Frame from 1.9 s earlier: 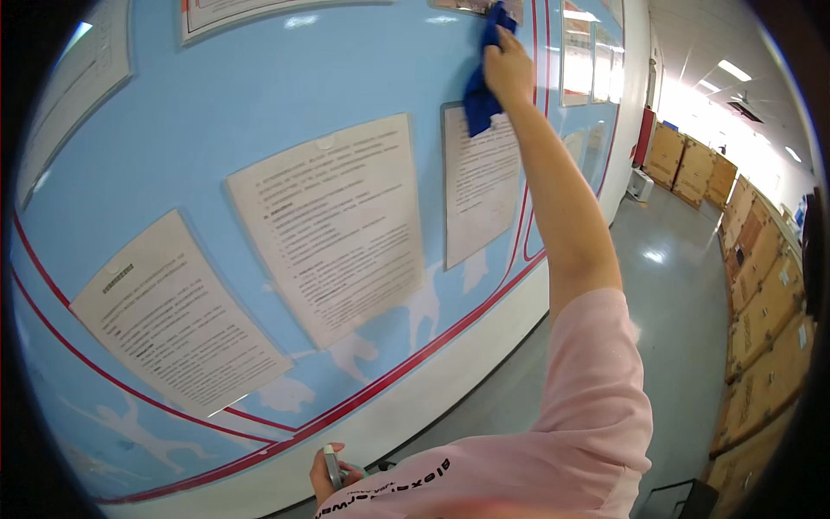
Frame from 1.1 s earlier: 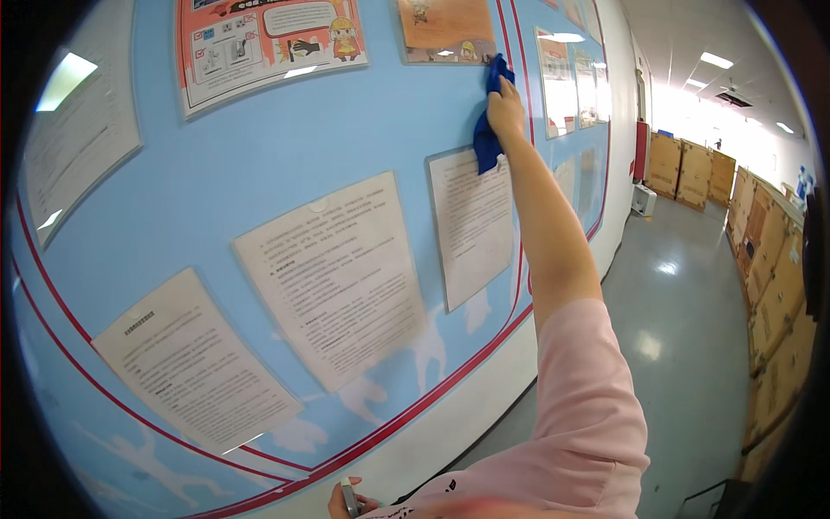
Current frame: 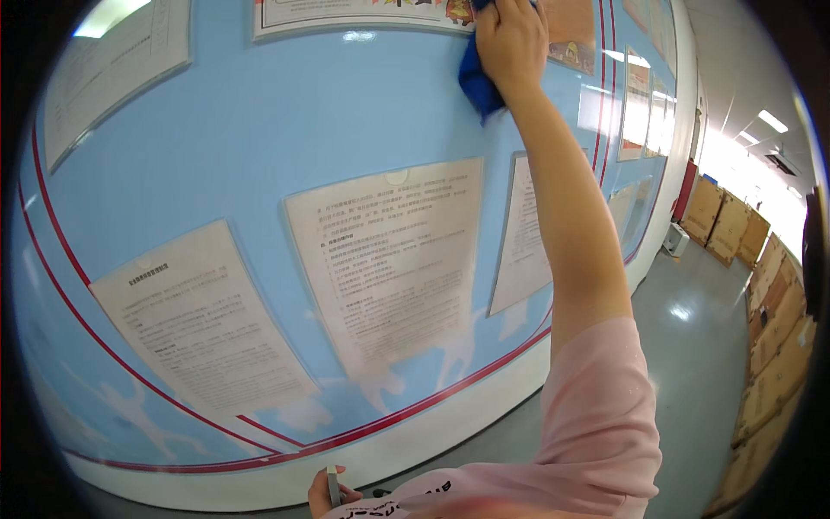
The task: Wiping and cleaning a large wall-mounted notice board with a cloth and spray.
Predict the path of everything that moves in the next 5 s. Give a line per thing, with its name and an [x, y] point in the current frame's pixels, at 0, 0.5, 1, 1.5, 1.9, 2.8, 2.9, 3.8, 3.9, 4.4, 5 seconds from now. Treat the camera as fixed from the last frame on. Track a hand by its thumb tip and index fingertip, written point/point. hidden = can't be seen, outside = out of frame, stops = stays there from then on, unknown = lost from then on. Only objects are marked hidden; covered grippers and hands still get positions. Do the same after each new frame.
blue cleaning cloth: [477, 67] [484, 119] [210, 105] [258, 84] [165, 136] [86, 219] [74, 217] [129, 263] [157, 252] [343, 182] [374, 185]
spray bottle: [333, 488] [353, 487] [323, 506] [296, 513] [285, 516] outside outside [322, 518] [333, 517] [353, 507] [352, 505]
left hand: [343, 480]/[340, 467] [375, 498]/[357, 474] [347, 514]/[323, 493] outside/[296, 500] outside/[283, 503] outside outside/[270, 518] outside/[317, 504] outside/[328, 504] [381, 514]/[353, 492] [377, 516]/[357, 489]
right hand: [493, 5]/outside [488, 97]/[478, 63] [223, 77]/[171, 75] [245, 1]/outside [189, 140]/[156, 114] unknown

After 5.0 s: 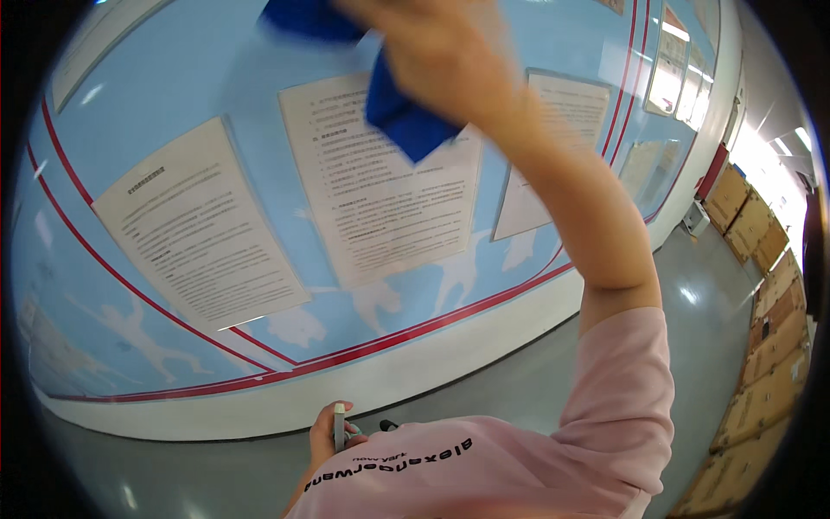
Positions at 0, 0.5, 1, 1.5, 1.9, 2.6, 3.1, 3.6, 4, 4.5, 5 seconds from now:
blue cleaning cloth: [383, 75] [469, 187] [498, 221] [550, 63] [611, 63] [619, 33] outside outside [634, 7] [677, 31] [675, 41]
spray bottle: [341, 427] [379, 411] [433, 405] [478, 374] [512, 334] [541, 299] [547, 318] [542, 316] [535, 314] [538, 311] [547, 303]
left hand: [364, 441]/[348, 409] [401, 427]/[388, 396] [451, 420]/[441, 390] [497, 390]/[488, 359] [530, 349]/[520, 324] [553, 301]/[546, 292] [557, 314]/[543, 305] [546, 306]/[532, 298] [539, 304]/[526, 296] [541, 299]/[529, 292] [545, 297]/[533, 289]
right hand: [380, 39]/[349, 15] [470, 192]/[475, 161] [505, 234]/[484, 224] [551, 68]/[540, 39] [609, 60]/[604, 37] outside outside outside outside [687, 17]/[684, 17] [680, 9]/outside

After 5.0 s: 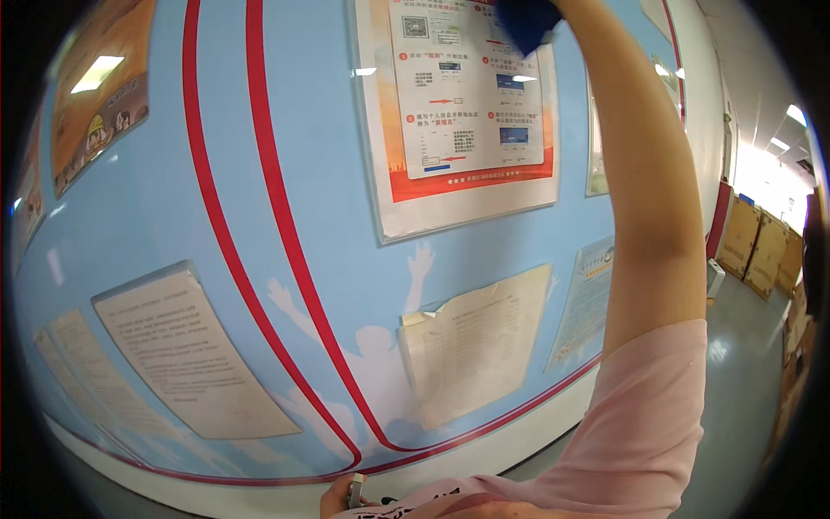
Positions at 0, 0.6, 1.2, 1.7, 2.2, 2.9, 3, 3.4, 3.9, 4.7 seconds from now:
blue cleaning cloth: [527, 22] [531, 18] [517, 10] [423, 11] [532, 10] [533, 14] [539, 18] [544, 76] [543, 313] [479, 274]
spray bottle: [355, 492] [351, 495] [344, 499] [340, 496] [332, 503] [351, 501] [347, 507] [370, 509] outside outside
left hand: [348, 486]/[343, 471] [348, 492]/[343, 477] [341, 497]/[336, 481] [340, 493]/[335, 477] [333, 493]/[328, 477] [352, 500]/[345, 484] [352, 504]/[344, 488] [375, 512]/[372, 496] outside/[427, 508] outside
right hand: outside outside outside outside outside outside outside [546, 47]/[543, 27] [551, 316]/[543, 298] [479, 254]/[467, 235]

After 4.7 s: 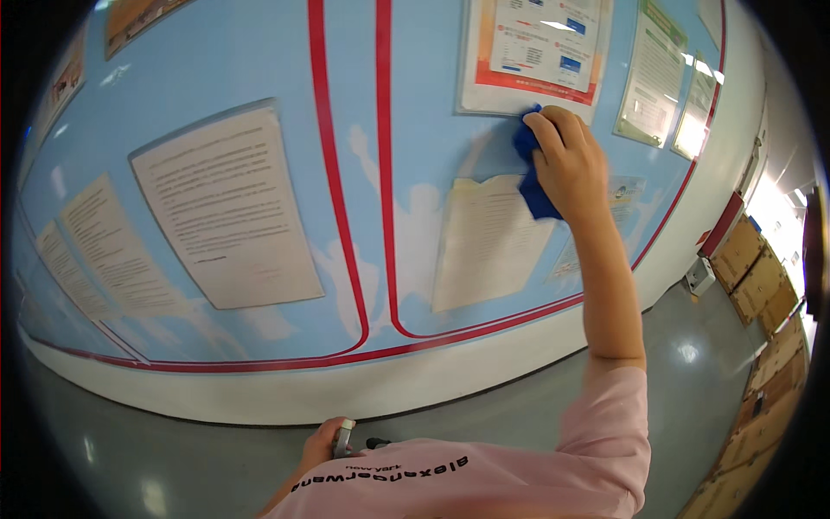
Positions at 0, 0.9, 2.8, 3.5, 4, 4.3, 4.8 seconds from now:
blue cleaning cloth: [533, 162] [457, 8] [655, 17] hidden hidden hidden hidden
spray bottle: [342, 440] [296, 452] [378, 401] [401, 391] stops
left hand: [366, 458]/[348, 427] [312, 464]/[299, 436] [385, 405]/[385, 391] [407, 395]/[400, 376] [412, 398]/[402, 380] [417, 395]/[407, 376] [408, 391]/[399, 371]
right hand: [535, 147]/[530, 128] outside outside outside outside outside outside

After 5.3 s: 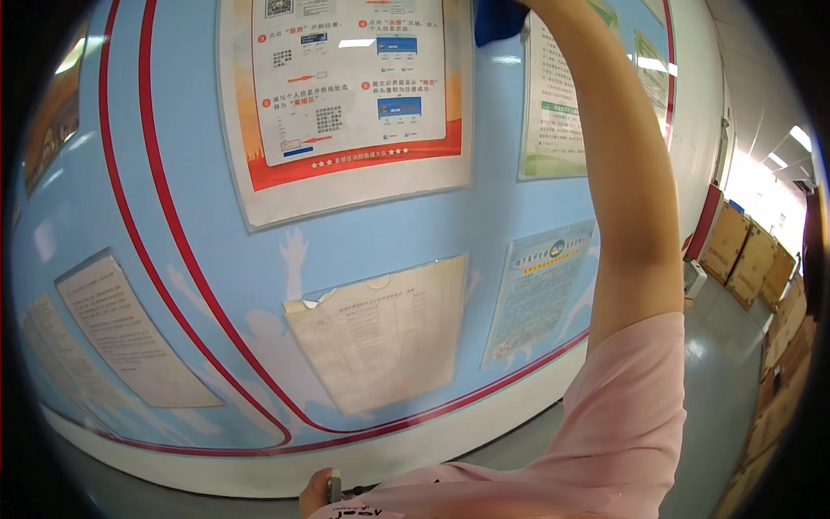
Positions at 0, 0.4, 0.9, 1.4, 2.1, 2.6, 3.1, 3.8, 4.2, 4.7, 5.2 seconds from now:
blue cleaning cloth: [498, 19] [501, 173] [491, 247] [327, 242] [403, 256] [454, 363] [477, 337] [360, 426] [264, 386] [300, 429] [443, 394]
spray bottle: [335, 487] [344, 489] [380, 496] outside outside outside outside outside outside outside outside
left hand: [338, 490]/[328, 471] [350, 495]/[341, 477] [388, 504]/[377, 483] outside/[369, 510] outside outside outside outside outside outside outside
right hand: outside [506, 169]/[500, 130] [493, 263]/[479, 233] [343, 277]/[307, 261] [415, 250]/[381, 235] [460, 355]/[464, 336] [484, 327]/[494, 301] [362, 426]/[377, 401] [283, 401]/[253, 387] [308, 443]/[287, 436] [448, 404]/[439, 389]

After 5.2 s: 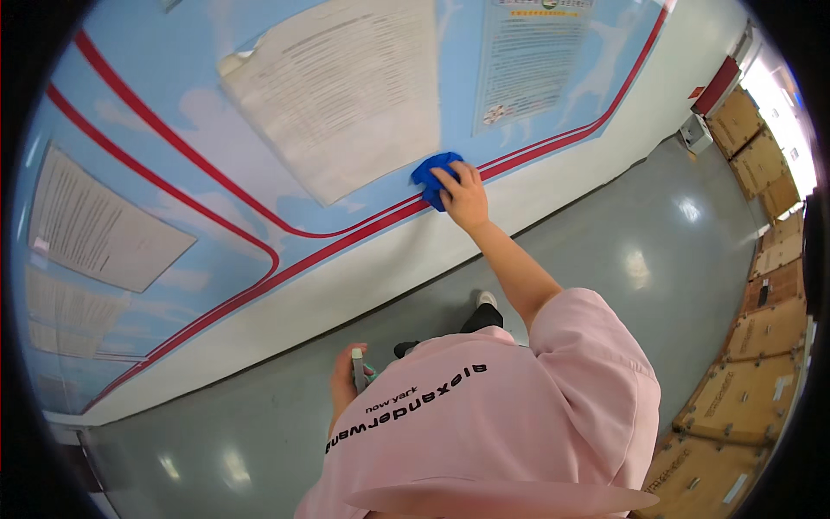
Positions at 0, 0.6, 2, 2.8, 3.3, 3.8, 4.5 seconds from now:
blue cleaning cloth: [436, 178] [527, 135] outside outside outside outside hidden
spray bottle: [359, 371] [420, 306] [489, 236] [450, 245] [456, 247] [474, 245] [466, 251]
left hand: [379, 375]/[360, 349] [435, 312]/[422, 282] [506, 240]/[479, 222] [472, 244]/[439, 233] [478, 252]/[449, 237] [489, 252]/[470, 232] [484, 259]/[460, 240]
right hand: [443, 190]/[431, 172] [533, 135]/[547, 113] [608, 5]/outside outside [366, 11]/[356, 11] outside unknown

